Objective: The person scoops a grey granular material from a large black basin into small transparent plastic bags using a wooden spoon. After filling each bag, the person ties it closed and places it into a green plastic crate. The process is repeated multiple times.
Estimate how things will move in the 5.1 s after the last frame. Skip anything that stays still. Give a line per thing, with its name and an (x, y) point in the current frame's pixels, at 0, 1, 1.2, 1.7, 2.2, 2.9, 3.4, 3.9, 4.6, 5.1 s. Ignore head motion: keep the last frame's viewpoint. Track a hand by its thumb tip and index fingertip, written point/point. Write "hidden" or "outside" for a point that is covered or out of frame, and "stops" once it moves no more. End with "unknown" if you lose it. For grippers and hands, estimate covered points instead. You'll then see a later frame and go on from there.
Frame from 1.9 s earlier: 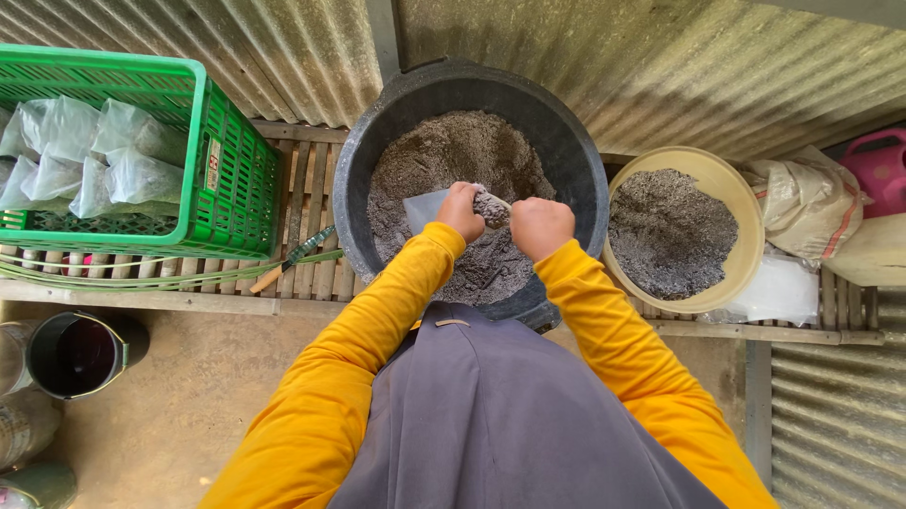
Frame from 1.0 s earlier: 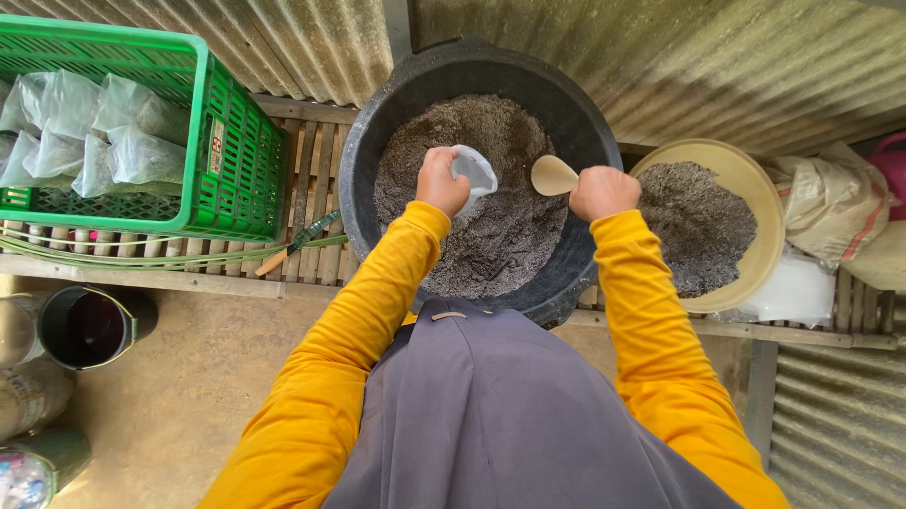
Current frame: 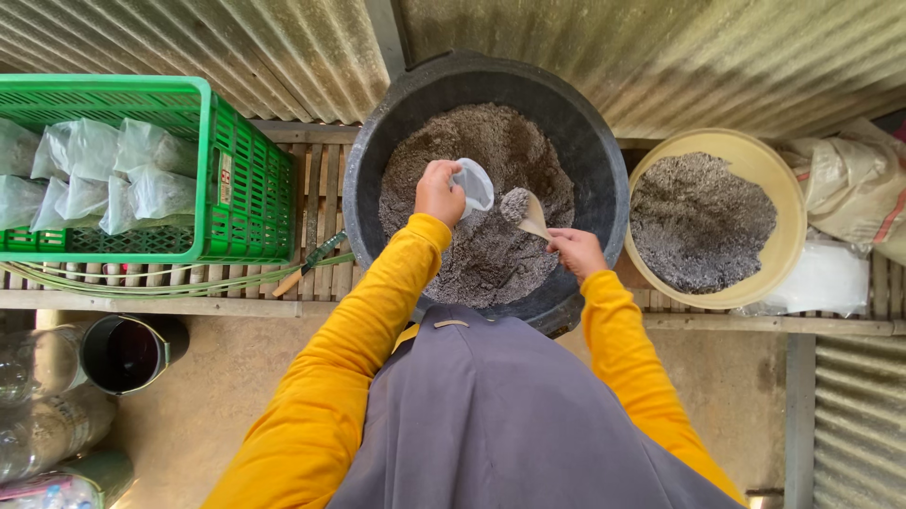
small transparent plastic bag: (474, 185) (486, 177) (481, 180) (475, 175) (472, 170) (485, 171) (472, 166) (466, 171) (474, 174) (467, 171)
wooden spoon: (528, 215) (535, 167) (543, 176) (509, 203) (510, 207) (513, 171) (526, 154) (508, 214) (516, 173) (505, 157)
left hand: (454, 184)/(459, 168) (469, 184)/(469, 159) (463, 180)/(466, 158) (455, 176)/(460, 156) (458, 175)/(459, 153) (472, 174)/(476, 147) (456, 172)/(458, 145) (448, 175)/(450, 147) (462, 176)/(468, 149) (450, 175)/(452, 148)
right hand: (554, 240)/(546, 231) (537, 216)/(553, 189) (552, 208)/(563, 185) (518, 217)/(517, 206) (529, 229)/(522, 218) (526, 206)/(531, 182) (537, 198)/(547, 170) (517, 233)/(518, 221) (534, 211)/(531, 188) (521, 208)/(530, 179)

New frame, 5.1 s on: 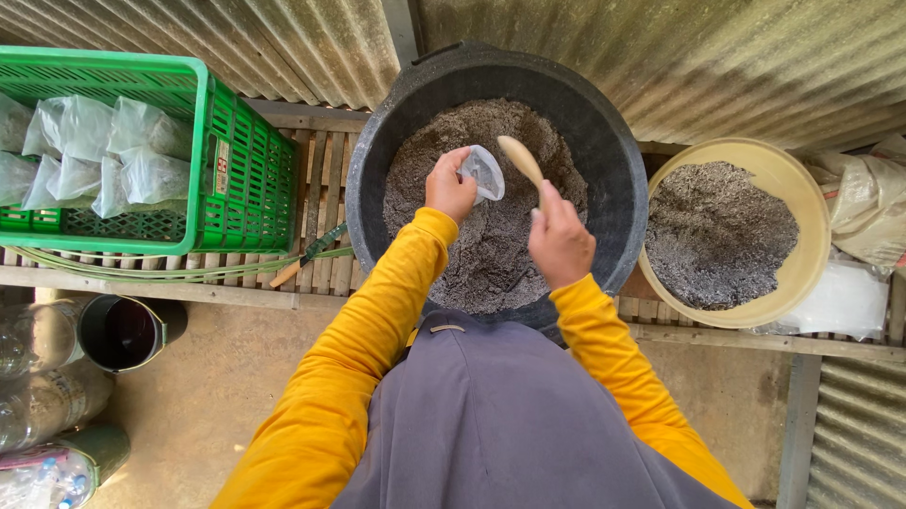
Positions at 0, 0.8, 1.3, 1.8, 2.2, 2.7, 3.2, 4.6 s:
wooden spoon: (524, 163) (532, 226) (523, 183) (557, 149) (549, 179) (530, 205) (534, 190) (557, 173)
left hand: (466, 177)/(470, 149) (471, 182)/(480, 154) (477, 179)/(484, 150) (472, 177)/(475, 148) (466, 180)/(469, 150) (469, 180)/(471, 148) (489, 184)/(496, 156) (462, 185)/(469, 162)
right hand: (538, 216)/(549, 186) (550, 251)/(545, 241) (542, 222)/(545, 198) (558, 204)/(574, 174) (552, 205)/(559, 192) (549, 235)/(544, 222) (558, 228)/(549, 210) (571, 194)/(572, 197)

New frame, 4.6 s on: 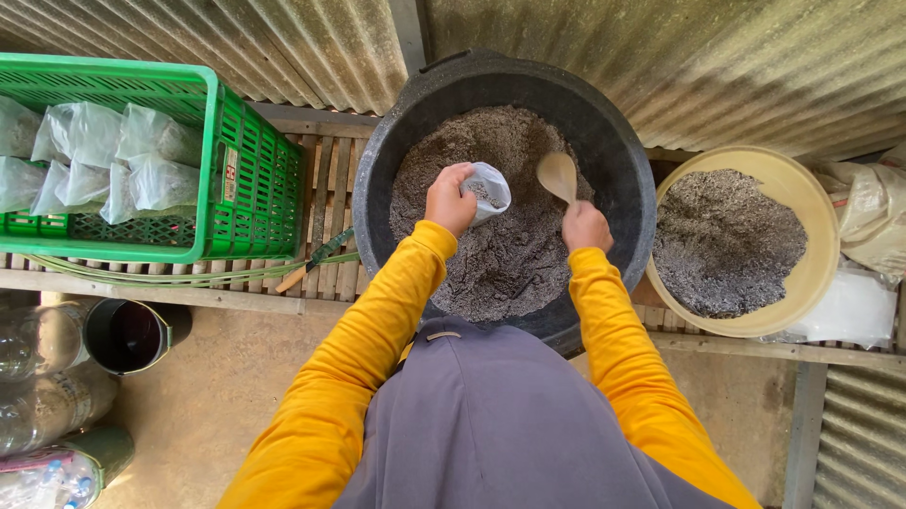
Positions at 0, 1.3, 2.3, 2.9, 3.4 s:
wooden spoon: (561, 180) (534, 190) (583, 220) (532, 241) (550, 213)
left hand: (466, 191)/(473, 169) (483, 188)/(490, 163) (472, 190)/(480, 175) stops
right hand: (574, 200)/(576, 203) (558, 222)/(554, 214) (584, 241)/(598, 239) (535, 251)/(540, 249) (572, 245)/(567, 240)

